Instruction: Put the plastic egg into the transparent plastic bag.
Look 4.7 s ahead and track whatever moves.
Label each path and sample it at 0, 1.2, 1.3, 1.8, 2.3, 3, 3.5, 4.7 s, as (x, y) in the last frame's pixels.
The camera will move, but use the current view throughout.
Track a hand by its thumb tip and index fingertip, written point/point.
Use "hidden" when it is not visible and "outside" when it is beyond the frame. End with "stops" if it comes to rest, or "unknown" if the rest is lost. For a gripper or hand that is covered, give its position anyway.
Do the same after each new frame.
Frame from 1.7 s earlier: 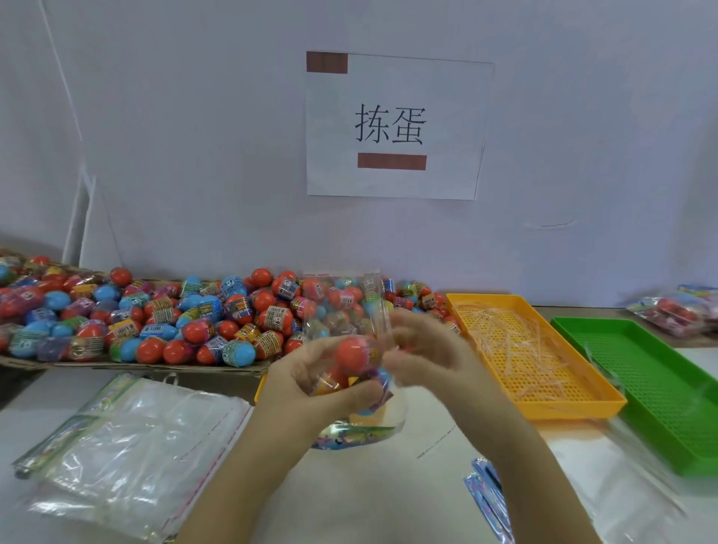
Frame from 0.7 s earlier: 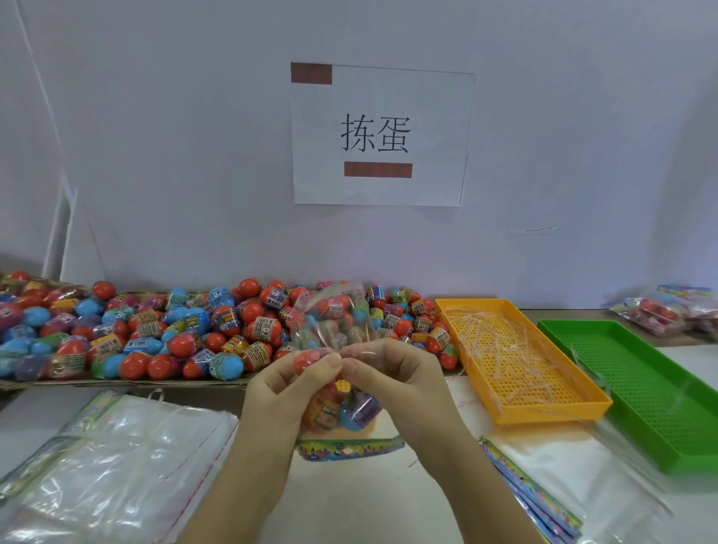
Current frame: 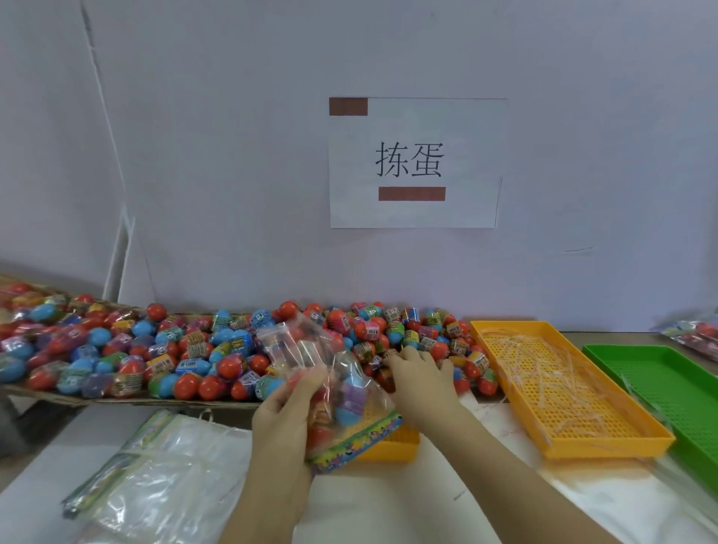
clear plastic bag with colorful header, containing toy eggs: (331, 395) (390, 420) (391, 424) (394, 424) (402, 441) (405, 445) (396, 430) (412, 439)
red plastic egg with printed wrapper: (387, 378) (423, 374) (424, 378) (429, 387) (422, 417) (420, 404) (399, 389) (436, 418)
left hand: (329, 373)/(329, 373) (426, 444)/(402, 394) (427, 448)/(402, 393) (428, 442)/(402, 384) (432, 442)/(421, 398) (419, 427)/(404, 395) (425, 437)/(402, 401) (434, 433)/(421, 400)
right hand: (385, 379)/(385, 356) (422, 376)/(423, 361) (422, 383)/(421, 368) (431, 387)/(427, 374) (417, 402)/(413, 399) (449, 357)/(423, 348) (401, 398)/(393, 389) (427, 393)/(412, 384)

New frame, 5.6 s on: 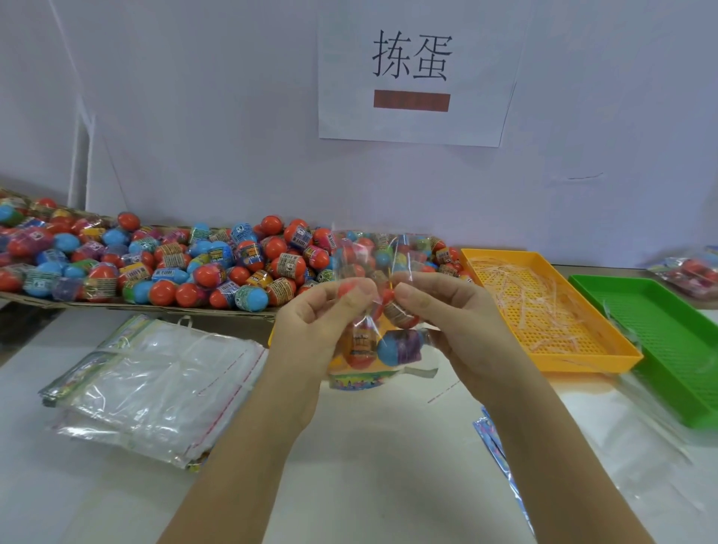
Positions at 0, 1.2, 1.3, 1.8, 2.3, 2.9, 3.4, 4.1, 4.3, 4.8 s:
clear plastic bag with colorful header, containing toy eggs: (376, 316) (375, 371) (373, 369) (375, 366) (377, 370) (375, 370) (373, 377) (375, 355) (358, 343) (368, 354)
red plastic egg with printed wrapper: (401, 308) (397, 367) (392, 366) (397, 365) (396, 369) (396, 371) (397, 361) (399, 348) (379, 335) (388, 348)
thin clear adhesive backing strip: hidden hidden hidden hidden hidden hidden hidden (465, 278) (474, 267) (444, 280)
left hand: (373, 293)/(373, 287) (389, 298)/(398, 286) (387, 297)/(398, 288) (392, 292)/(400, 289) (398, 295)/(405, 285) (378, 296)/(387, 277) (384, 304)/(387, 282) (347, 283)/(359, 275) (325, 276)/(333, 269) (340, 283)/(348, 274)
right hand: (400, 294)/(386, 282) (382, 286)/(377, 283) (384, 288)/(379, 286) (406, 276)/(397, 282) (395, 281)/(386, 281) (386, 287)/(381, 273) (394, 287)/(387, 289) (507, 257)/(498, 262) (508, 285)/(501, 288) (464, 252)/(435, 280)

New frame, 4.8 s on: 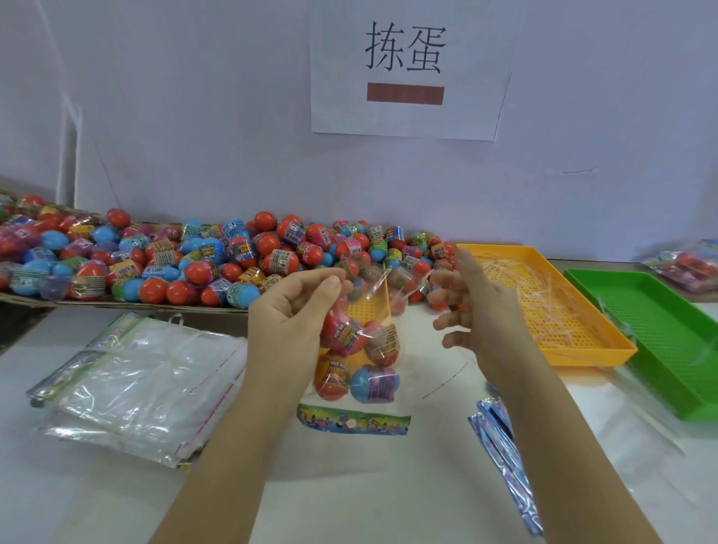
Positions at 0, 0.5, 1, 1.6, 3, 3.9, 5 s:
clear plastic bag with colorful header, containing toy eggs: (361, 350) (362, 352) (350, 341) (349, 342) (349, 341) (352, 331) (378, 326)
red plastic egg with printed wrapper: (381, 344) (384, 350) (370, 334) (368, 337) (368, 332) (370, 324) (396, 312)
thin clear adhesive backing strip: (438, 275) (435, 281) (449, 289) hidden hidden hidden hidden
left hand: (332, 279)/(340, 269) (340, 283)/(347, 274) (317, 275)/(326, 265) (319, 275)/(326, 267) (316, 271)/(324, 264) (312, 268)/(311, 255) (336, 288)/(336, 271)
right hand: (458, 247)/(429, 276) (441, 264)/(423, 295) (443, 297)/(445, 293) (521, 294)/(526, 287) (601, 263)/(577, 246) (360, 297)/(344, 301) (410, 285)/(402, 282)

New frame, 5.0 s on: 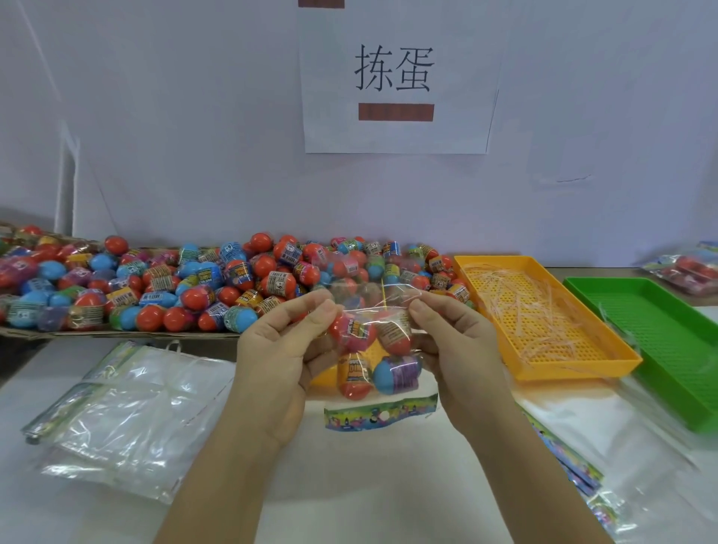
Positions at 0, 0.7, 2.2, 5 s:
clear plastic bag with colorful header, containing toy eggs: (376, 348) (369, 355) (377, 353) (404, 369)
red plastic egg with printed wrapper: (394, 333) (391, 344) (400, 342) (414, 347)
left hand: (332, 311)/(332, 294) (331, 317)/(330, 301) (326, 307)/(333, 311) (385, 334)/(362, 355)
right hand: (407, 304)/(399, 302) (421, 327)/(413, 309) (421, 337)/(415, 326) (434, 321)/(443, 319)

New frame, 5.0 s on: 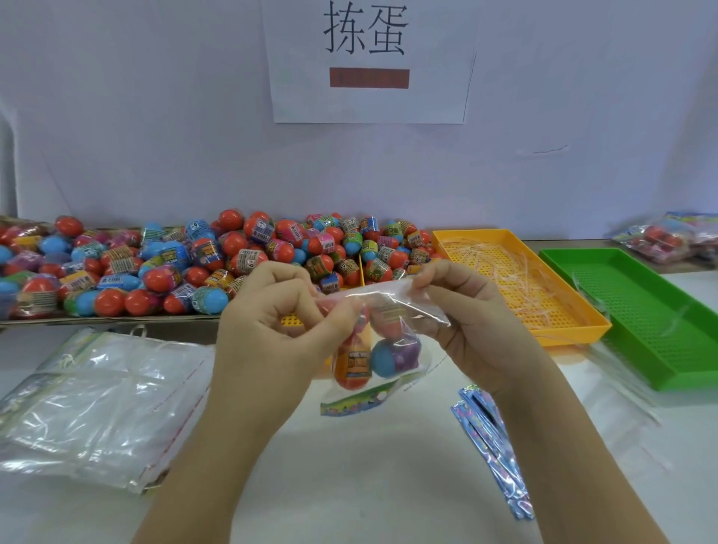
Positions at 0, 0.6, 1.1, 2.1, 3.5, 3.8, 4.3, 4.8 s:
clear plastic bag with colorful header, containing toy eggs: (379, 342) (341, 311) (352, 316) (361, 307) (366, 310) (376, 307) (378, 310) (373, 304)
red plastic egg with printed wrapper: (389, 320) (363, 291) (377, 292) (379, 290) (392, 288) (397, 286) (402, 288) (398, 283)
left hand: (358, 306)/(334, 329) (323, 276)/(332, 269) (334, 283)/(344, 269) (304, 267)/(320, 283) (327, 281)/(330, 270) (349, 308)/(348, 292) (348, 318)/(343, 299) (342, 313)/(336, 295)
right hand: (410, 293)/(419, 290) (416, 258)/(387, 286) (402, 271)/(388, 276) (400, 274)/(390, 264) (408, 271)/(395, 267) (411, 267)/(398, 264) (416, 262)/(402, 254) (416, 261)/(398, 250)

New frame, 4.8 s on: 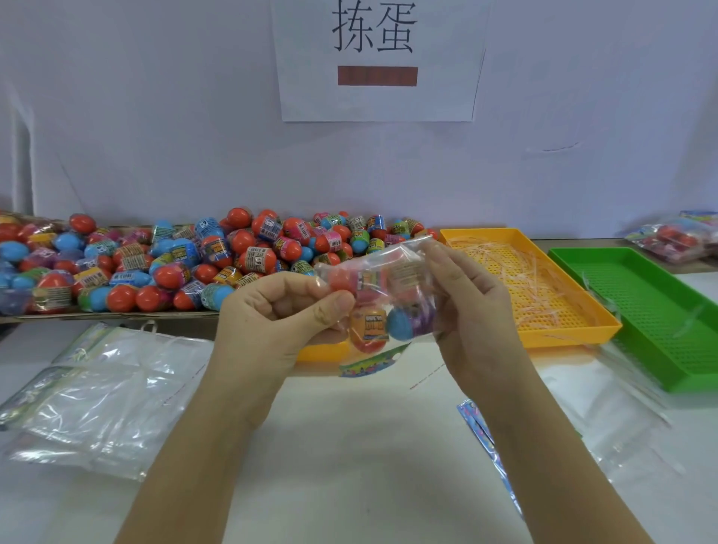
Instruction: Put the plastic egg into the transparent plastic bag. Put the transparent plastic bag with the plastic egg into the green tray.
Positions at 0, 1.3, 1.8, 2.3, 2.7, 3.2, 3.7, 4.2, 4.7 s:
clear plastic bag with colorful header, containing toy eggs: (379, 302) (405, 355) hidden hidden hidden hidden hidden hidden hidden
red plastic egg with printed wrapper: (405, 280) (409, 340) hidden hidden hidden hidden hidden hidden hidden
empty clear plastic bag with colorful header: hidden hidden hidden (552, 393) (564, 384) (367, 376) (346, 377) (326, 368) (297, 337)
right hand: (423, 259)/(405, 247) (415, 323)/(419, 322) unknown

